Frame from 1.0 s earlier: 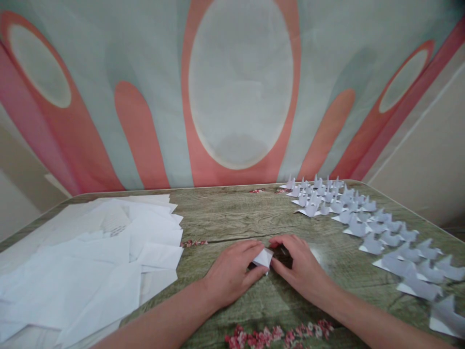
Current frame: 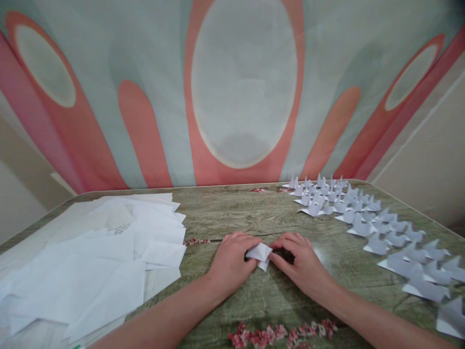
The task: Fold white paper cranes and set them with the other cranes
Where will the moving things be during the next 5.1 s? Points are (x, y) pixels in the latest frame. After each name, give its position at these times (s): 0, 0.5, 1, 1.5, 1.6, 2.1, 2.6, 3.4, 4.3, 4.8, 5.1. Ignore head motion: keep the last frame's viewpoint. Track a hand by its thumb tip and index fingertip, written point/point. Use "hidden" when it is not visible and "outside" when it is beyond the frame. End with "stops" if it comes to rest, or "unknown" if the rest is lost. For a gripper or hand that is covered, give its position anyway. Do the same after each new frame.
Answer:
left hand: (257, 259)/(266, 246) (260, 258)/(268, 247) (264, 259)/(265, 242) (261, 258)/(265, 243) (260, 257)/(265, 243) (257, 255)/(264, 243) (255, 255)/(264, 246) (253, 253)/(261, 243) (263, 250)/(264, 244) stops
right hand: (271, 255)/(270, 252) (271, 252)/(269, 252) (271, 255)/(268, 256) (271, 256)/(265, 257) (271, 257)/(264, 256) (269, 257)/(262, 258) (264, 257)/(260, 254) (263, 252)/(259, 250) stops

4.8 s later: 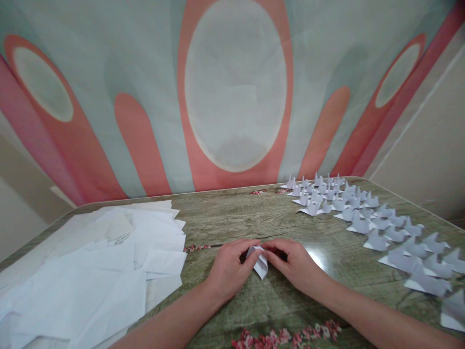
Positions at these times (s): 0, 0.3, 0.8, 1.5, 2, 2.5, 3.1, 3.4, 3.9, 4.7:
left hand: (261, 252)/(264, 244) (260, 251)/(266, 245) (260, 251)/(270, 246) (265, 266)/(270, 248) (263, 264)/(271, 253) (261, 263)/(273, 256) (259, 265)/(270, 259) (259, 267)/(270, 262) (264, 272)/(271, 264) (268, 279)/(273, 258)
right hand: (264, 253)/(259, 254) (264, 254)/(260, 253) (266, 253)/(260, 253) (268, 253)/(263, 256) (271, 255)/(266, 257) (270, 257)/(266, 258) (266, 262)/(268, 266) (268, 264)/(269, 270) (266, 269)/(265, 270) (275, 253)/(274, 261)

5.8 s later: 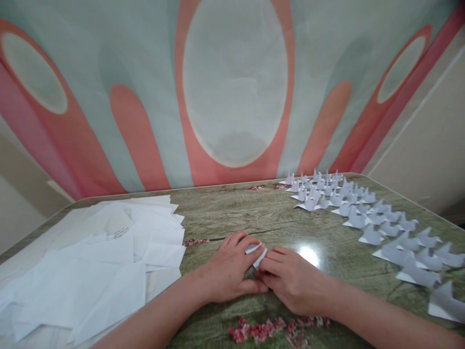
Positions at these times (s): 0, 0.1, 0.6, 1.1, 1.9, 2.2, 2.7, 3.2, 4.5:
left hand: (267, 294)/(269, 253) (268, 296)/(270, 252) (266, 279)/(268, 242) (263, 273)/(266, 238) (252, 247)/(254, 239) (250, 247)/(255, 246) (251, 250)/(255, 247) (249, 242)/(250, 245) (260, 249)/(255, 243)
right hand: (265, 283)/(265, 283) (268, 281)/(264, 284) (274, 261)/(262, 252) (267, 257)/(258, 253) (269, 246)/(265, 247) (265, 247)/(260, 248) (267, 249)/(257, 246) (267, 242)/(265, 246) (263, 243)/(267, 254)

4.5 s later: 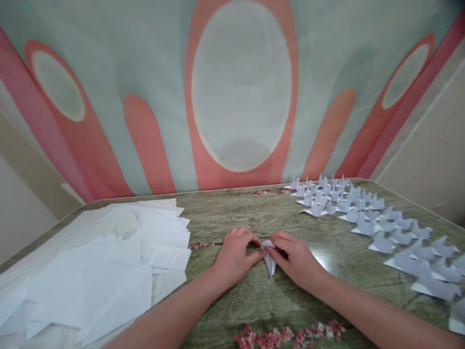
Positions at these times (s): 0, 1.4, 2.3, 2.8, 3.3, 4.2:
left hand: (266, 254)/(260, 248) (265, 254)/(265, 245) (266, 251)/(267, 253) (267, 254)/(262, 255) (267, 257)/(263, 259) (270, 265)/(267, 265)
right hand: (269, 248)/(273, 259) (269, 248)/(275, 257) (276, 254)/(268, 255) (276, 257)/(267, 254) (274, 257)/(271, 256) (279, 260)/(273, 260)

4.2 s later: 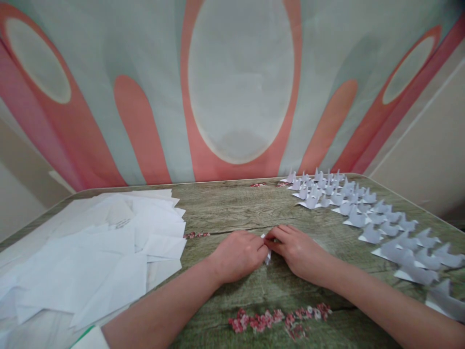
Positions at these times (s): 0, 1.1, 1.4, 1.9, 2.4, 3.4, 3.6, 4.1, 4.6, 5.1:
left hand: (263, 253)/(261, 253) (269, 263)/(261, 265) (266, 252)/(269, 250) (272, 263)/(267, 241) (269, 261)/(269, 239) (269, 279)/(274, 263) (269, 277)/(273, 265) (271, 284)/(275, 261) (267, 280)/(271, 261) (264, 276)/(269, 265)
right hand: (273, 249)/(267, 249) (274, 251)/(266, 249) (275, 249)/(267, 250) (270, 249)/(265, 247) (273, 246)/(266, 244) (278, 245)/(267, 245) (278, 241)/(265, 241) (276, 242)/(263, 239) (271, 248)/(264, 243) (270, 249)/(262, 244)

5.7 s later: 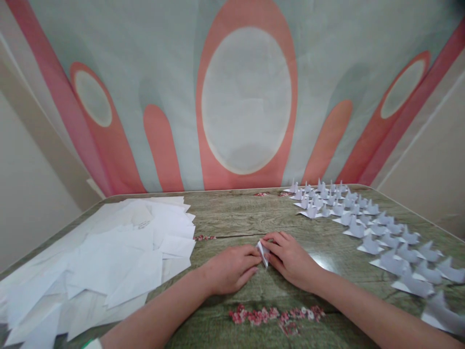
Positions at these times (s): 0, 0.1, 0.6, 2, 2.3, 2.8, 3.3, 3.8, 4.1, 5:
left hand: (257, 272)/(267, 267) (256, 270)/(265, 267) (259, 267)/(269, 260) (259, 265)/(264, 254) (259, 265)/(262, 246) (257, 259)/(262, 253) (252, 252)/(250, 252) (253, 252)/(253, 245) (254, 253)/(257, 253) (255, 255)/(258, 250)

